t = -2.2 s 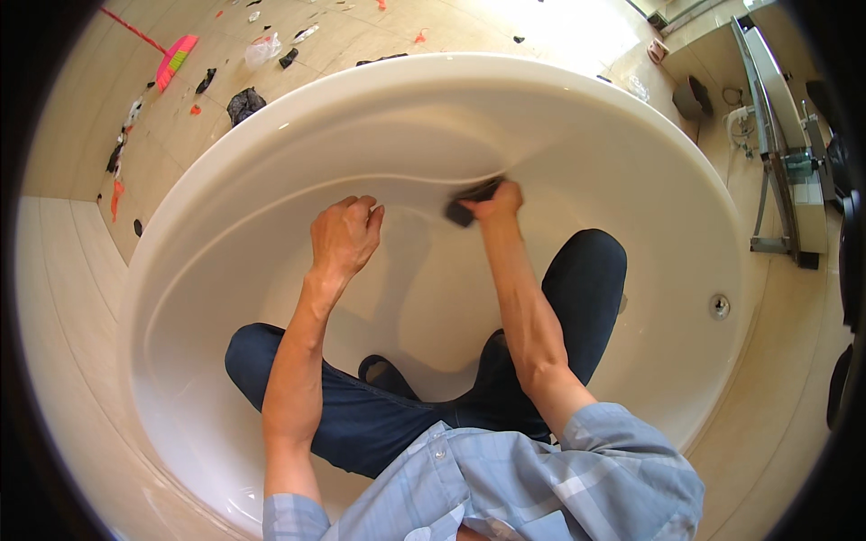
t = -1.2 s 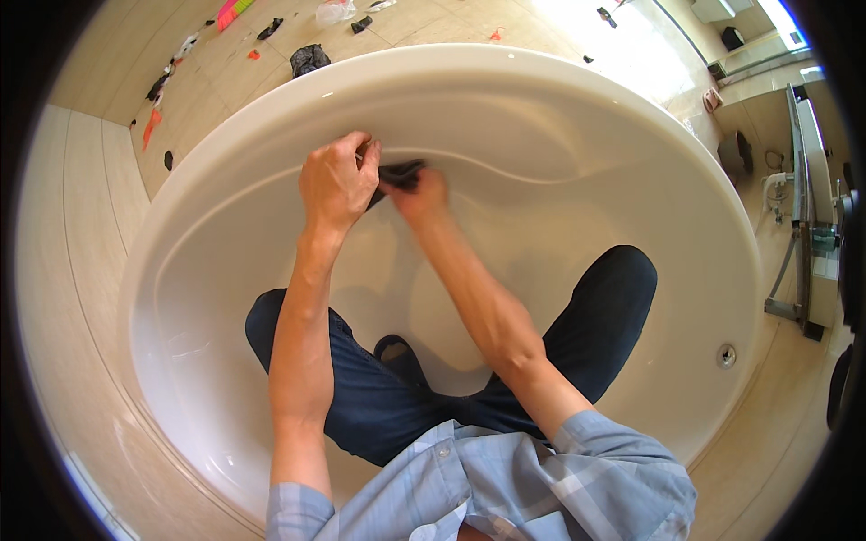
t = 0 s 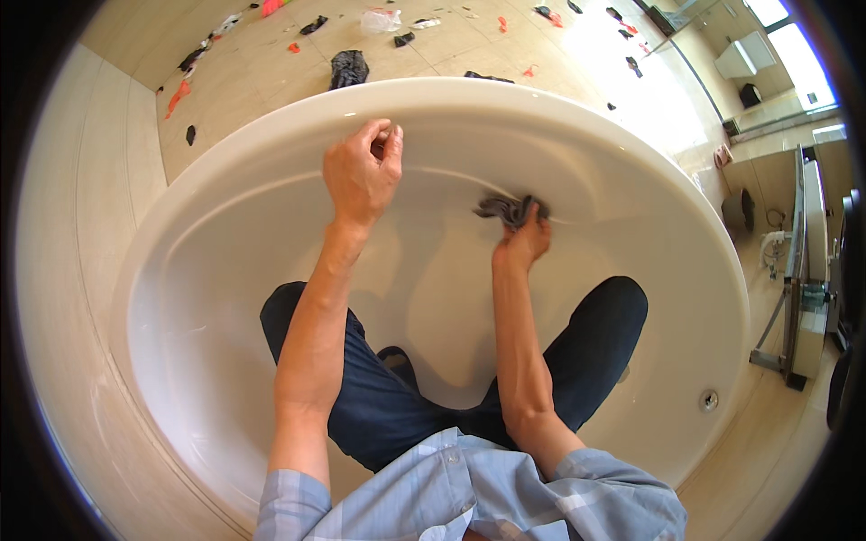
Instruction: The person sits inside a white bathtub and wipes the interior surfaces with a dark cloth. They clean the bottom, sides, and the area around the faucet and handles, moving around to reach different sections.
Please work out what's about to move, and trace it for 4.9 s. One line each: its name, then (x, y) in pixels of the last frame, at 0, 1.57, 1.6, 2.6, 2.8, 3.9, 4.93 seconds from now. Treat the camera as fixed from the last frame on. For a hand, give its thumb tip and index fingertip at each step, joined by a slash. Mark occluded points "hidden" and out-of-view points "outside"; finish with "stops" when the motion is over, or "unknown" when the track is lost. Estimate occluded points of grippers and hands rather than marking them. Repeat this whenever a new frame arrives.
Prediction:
dark gray cleaning cloth: (510, 210) (362, 133) (334, 132) (231, 169) (190, 193) (356, 122) (271, 140)
left hand: (397, 129)/(390, 127) (277, 131)/(289, 123) (276, 134)/(287, 125) (381, 163)/(364, 155) (370, 168)/(353, 160) (254, 130)/(247, 115) (277, 252)/(271, 239)
right hand: (533, 203)/(530, 201) (320, 159)/(314, 145) (307, 162)/(302, 142) (209, 205)/(197, 167) (184, 240)/(164, 211) (314, 157)/(317, 113) (245, 178)/(234, 135)

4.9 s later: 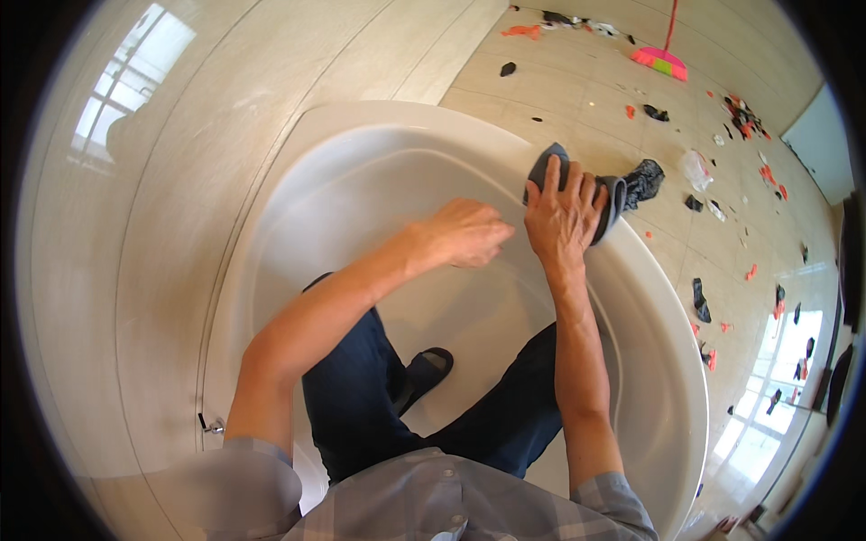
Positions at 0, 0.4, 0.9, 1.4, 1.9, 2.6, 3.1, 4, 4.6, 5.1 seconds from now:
dark gray cleaning cloth: (574, 193) (575, 191) (501, 144) (399, 124) (543, 179) (568, 199) (526, 218) (501, 201) (525, 272) (527, 212)
small whitish scrap of debris: hidden hidden (438, 200) (402, 185) hidden hidden hidden (442, 194) (444, 198) (484, 224)
left hand: (492, 248)/(497, 235) (483, 256)/(486, 247) (437, 204)/(439, 201) (406, 189)/(405, 184) (422, 196)/(420, 189) (447, 203)/(448, 197) (456, 194)/(455, 196) (441, 194)/(438, 197) (447, 203)/(444, 203) (463, 198)/(461, 198)
right hand: (533, 187)/(560, 158) (538, 183)/(563, 157) (464, 146)/(479, 116) (380, 144)/(373, 121) (516, 175)/(517, 149) (541, 195)/(548, 171) (515, 233)/(504, 207) (487, 226)/(472, 204) (519, 290)/(506, 272) (520, 238)/(503, 211)

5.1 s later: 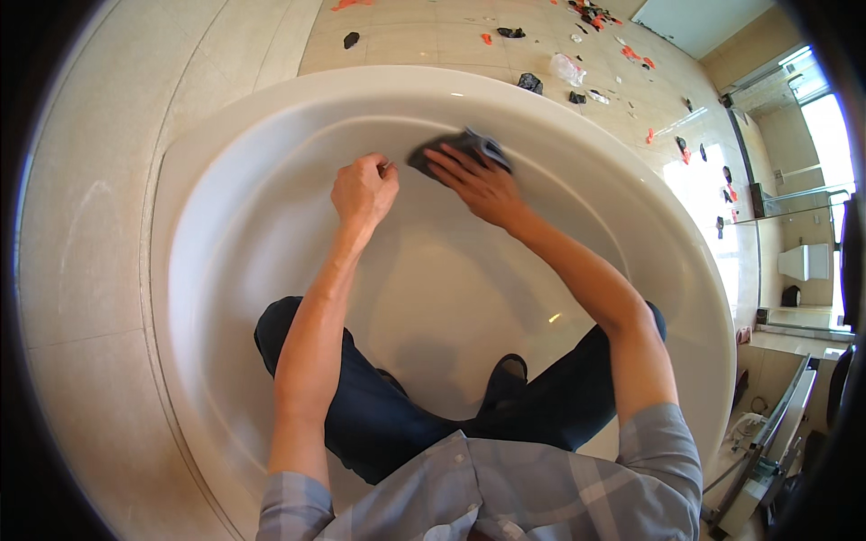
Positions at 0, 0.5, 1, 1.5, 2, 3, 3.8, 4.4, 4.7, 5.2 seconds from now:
dark gray cleaning cloth: (460, 156) (508, 165) (572, 242) (466, 208) (572, 285) (611, 285) (395, 84) (438, 97) (344, 104) (405, 108)
small whitish scrap of debris: (427, 184) (480, 194) (485, 208) (490, 220) (494, 232) (507, 226) hidden hidden hidden hidden
left hand: (392, 167)/(386, 169) (482, 200)/(474, 197) (481, 211)/(475, 206) (463, 211)/(456, 207) (500, 236)/(494, 230) (519, 229)/(513, 221) (286, 102)/(281, 89) (288, 111)/(284, 99) (286, 123)/(282, 108) (296, 129)/(291, 111)
right hand: (463, 185)/(435, 165) (511, 198)/(485, 175) (564, 261)/(549, 238) (462, 234)/(445, 218) (564, 300)/(560, 278) (595, 297)/(594, 282) (374, 118)/(355, 81) (406, 133)/(395, 95) (313, 131)/(309, 99) (383, 147)/(365, 107)

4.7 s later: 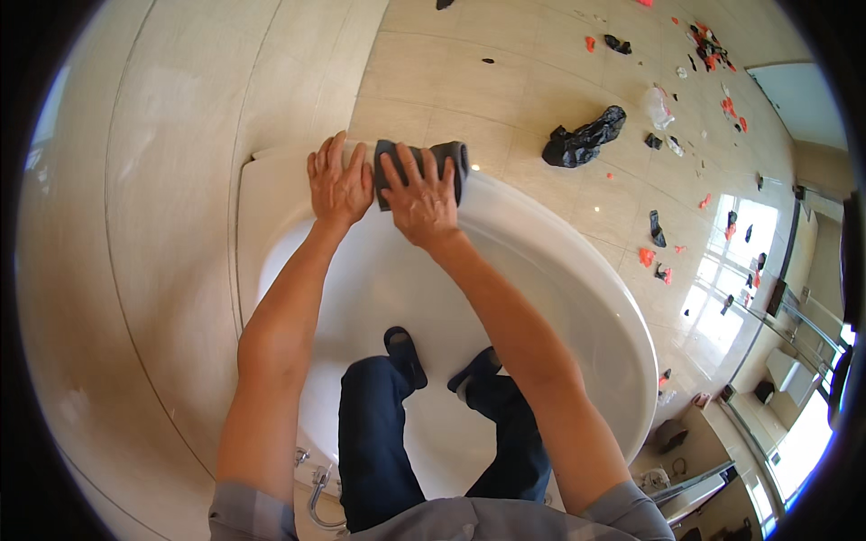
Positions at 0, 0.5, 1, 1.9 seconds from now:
dark gray cleaning cloth: (421, 172) (473, 193) (421, 172) (411, 173)
left hand: (365, 165)/(361, 146) (373, 174)/(370, 151) (370, 168)/(357, 148) (373, 242)/(362, 248)
right hand: (390, 193)/(389, 159) (446, 221)/(438, 182) (395, 209)/(389, 166) (406, 211)/(381, 178)

